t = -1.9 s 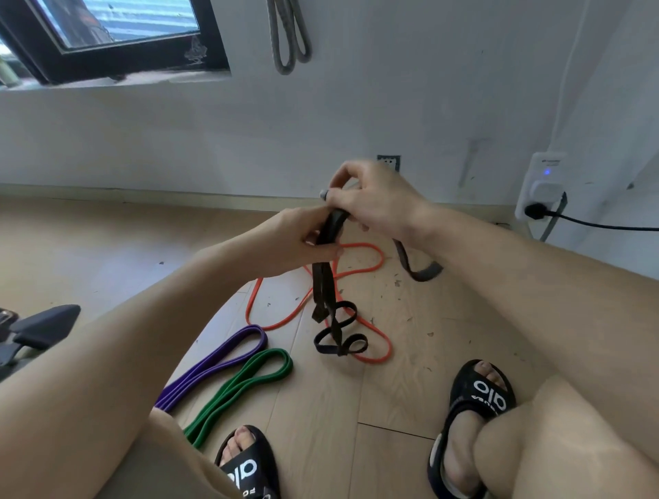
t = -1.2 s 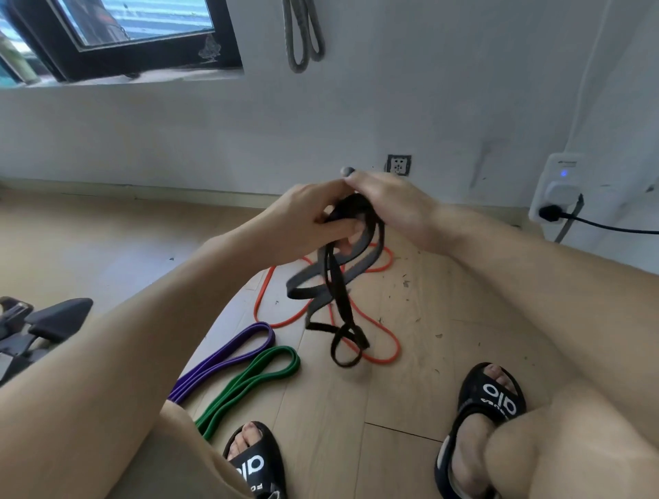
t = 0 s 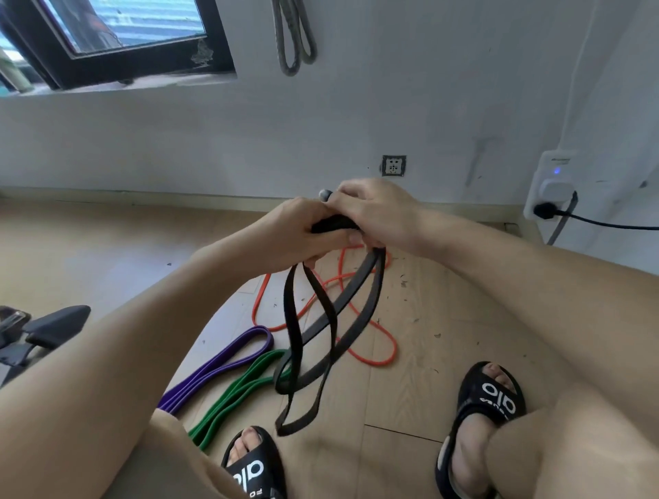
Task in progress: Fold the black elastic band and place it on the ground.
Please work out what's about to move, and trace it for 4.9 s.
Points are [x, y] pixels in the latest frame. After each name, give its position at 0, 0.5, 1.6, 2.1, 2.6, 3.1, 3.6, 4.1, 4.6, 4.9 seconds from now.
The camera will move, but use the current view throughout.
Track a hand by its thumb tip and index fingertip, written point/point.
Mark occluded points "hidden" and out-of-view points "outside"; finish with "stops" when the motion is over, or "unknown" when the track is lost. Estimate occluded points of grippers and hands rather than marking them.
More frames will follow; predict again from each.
black elastic band: [336, 223] [356, 214] [327, 212] [338, 232] [341, 233] [334, 239] [319, 265] [323, 255] [332, 239] [334, 234]
left hand: [357, 233]/[353, 249] [333, 238]/[321, 248] [343, 238]/[339, 235] [378, 245]/[372, 232] [369, 240]/[355, 237] [364, 250]/[348, 244] [342, 243]/[339, 244] [343, 263]/[344, 258] [336, 274]/[332, 264] [326, 278]/[326, 263]
right hand: [319, 192]/[335, 219] [372, 192]/[395, 224] [321, 187]/[327, 184] [327, 184]/[332, 186] [340, 159]/[343, 158] [362, 139]/[367, 139] [387, 174]/[391, 166] [311, 207]/[324, 214] [327, 191]/[353, 194] [341, 168]/[365, 180]

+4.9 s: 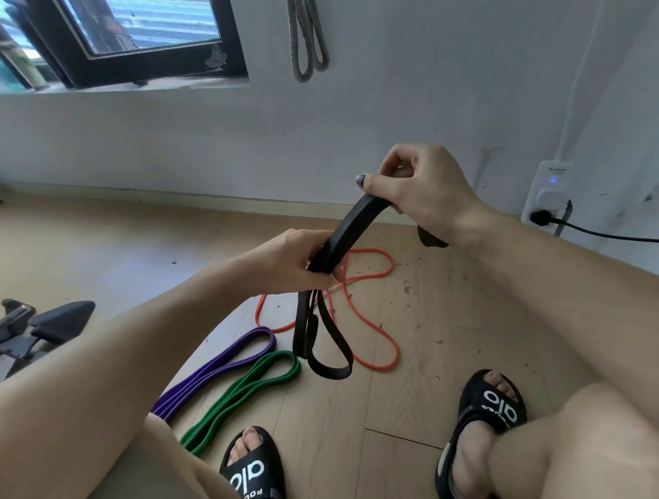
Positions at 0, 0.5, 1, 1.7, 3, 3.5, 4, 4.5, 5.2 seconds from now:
black elastic band: [345, 237] [344, 231] [343, 238] [330, 255] [119, 414] [148, 428] [193, 420] [200, 425] [201, 427]
left hand: [336, 280]/[335, 266] [336, 261]/[339, 260] [317, 279]/[312, 272] [323, 271]/[332, 268] [192, 375]/[174, 388] outside/[156, 496] outside outside outside
right hand: [355, 173]/[377, 185] [379, 164]/[400, 181] [383, 179]/[405, 192] [338, 283]/[332, 262] [323, 338]/[328, 332] [288, 388]/[288, 388] [280, 413]/[278, 401] [295, 416]/[273, 393] [307, 408]/[287, 384]

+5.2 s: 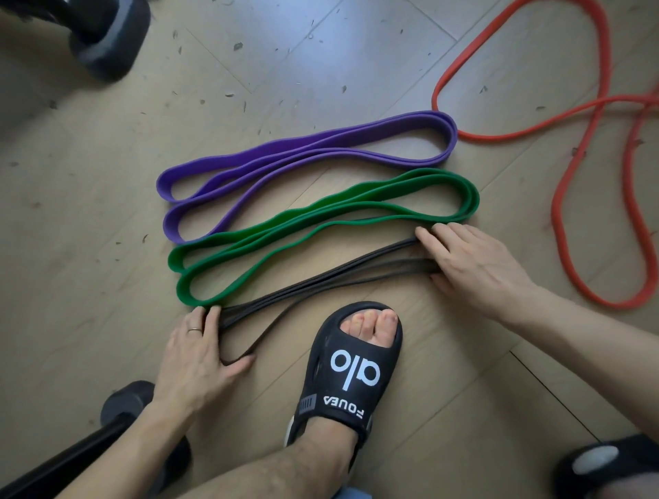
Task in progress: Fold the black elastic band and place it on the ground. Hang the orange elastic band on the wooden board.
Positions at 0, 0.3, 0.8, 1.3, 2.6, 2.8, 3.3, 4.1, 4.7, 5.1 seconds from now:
black elastic band: [321, 281] [323, 282] [329, 291] outside stops
orange elastic band: [602, 105] [602, 105] [602, 105] [602, 105] outside outside outside outside outside outside
left hand: [250, 355]/[212, 314] [226, 371]/[210, 310] [230, 378]/[196, 313] [299, 318]/[286, 266] unknown
right hand: [445, 279]/[434, 233] [456, 281]/[439, 230] [472, 263]/[445, 233] [538, 274]/[555, 241] unknown

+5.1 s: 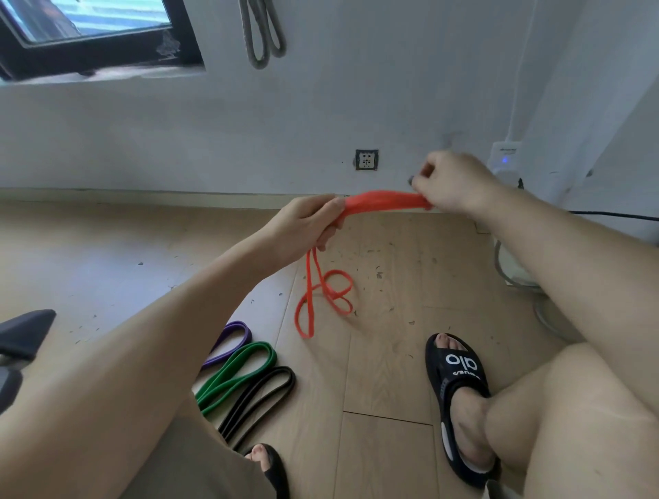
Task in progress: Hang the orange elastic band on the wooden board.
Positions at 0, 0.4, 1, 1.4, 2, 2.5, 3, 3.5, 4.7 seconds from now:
orange elastic band: [350, 206] [325, 268] [348, 195] [316, 258] [299, 260] [309, 263] [353, 204] [341, 200] [336, 205]
left hand: [339, 200]/[336, 230] [349, 200]/[347, 231] [334, 186]/[327, 219] [338, 179]/[331, 219] [337, 177]/[328, 217] [333, 200]/[324, 240] [344, 189]/[336, 225] [316, 200]/[308, 234] [316, 190]/[312, 231]
right hand: [411, 179]/[420, 185] [322, 175]/[330, 213] [390, 167]/[391, 168] [330, 159]/[341, 190] [353, 151]/[342, 168] [326, 158]/[344, 178] [332, 159]/[327, 198] [348, 162]/[362, 173] [316, 183]/[340, 222]

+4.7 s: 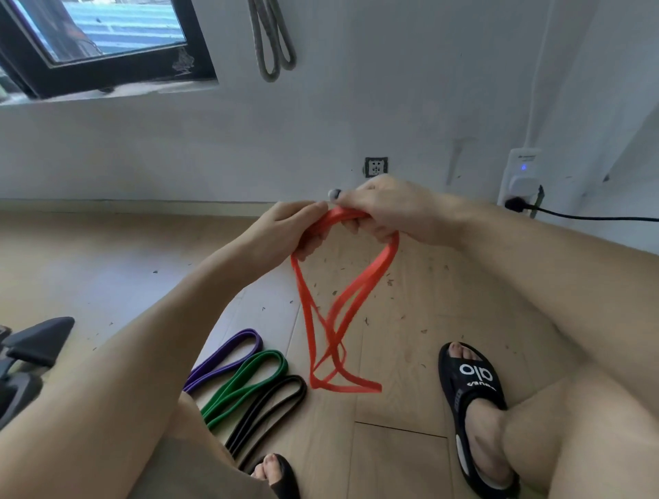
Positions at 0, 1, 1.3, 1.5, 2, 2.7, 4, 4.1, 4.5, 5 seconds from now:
orange elastic band: [347, 214] [366, 219] [356, 227] [365, 211] [365, 221] [419, 253] [433, 247] [433, 248] [420, 254] [425, 258]
left hand: [327, 201]/[323, 241] [332, 217]/[331, 243] [334, 227]/[335, 256] [324, 223]/[322, 253] [325, 229]/[333, 255] [338, 248]/[341, 250] [323, 217]/[329, 253] [325, 229]/[328, 255] [331, 236]/[335, 263] [325, 244]/[329, 266]
right hand: [327, 194]/[351, 232] [352, 200]/[366, 236] [344, 209]/[371, 237] [367, 196]/[394, 215] [356, 207]/[383, 231] [354, 218]/[367, 238] [362, 206]/[385, 227] [362, 209]/[384, 232] [353, 220]/[367, 242] [356, 231]/[364, 248]

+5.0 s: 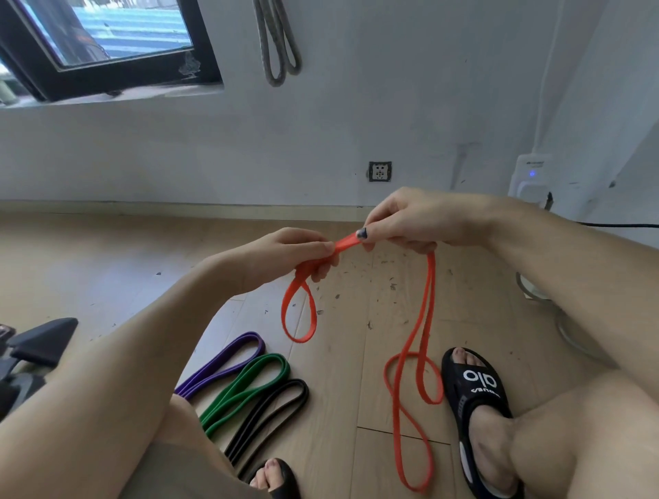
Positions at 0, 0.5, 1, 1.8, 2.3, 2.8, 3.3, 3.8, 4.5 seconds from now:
orange elastic band: [430, 263] [457, 254] [461, 253] [426, 280] [408, 270] [402, 263] [370, 233] [359, 226] [361, 219]
left hand: [330, 248]/[334, 271] [277, 292]/[296, 290] [279, 266]/[273, 256] [346, 277]/[354, 248] [325, 232]/[328, 240] [345, 263]/[346, 257] [307, 246]/[309, 255] [346, 247]/[349, 249] [333, 266]/[342, 264]
right hand: [361, 236]/[369, 253] [396, 218]/[403, 229] [401, 220]/[409, 227] [356, 243]/[369, 257] [389, 266]/[388, 265] [350, 246]/[352, 258] [394, 252]/[392, 257] [359, 234]/[357, 241] [377, 230]/[373, 227]

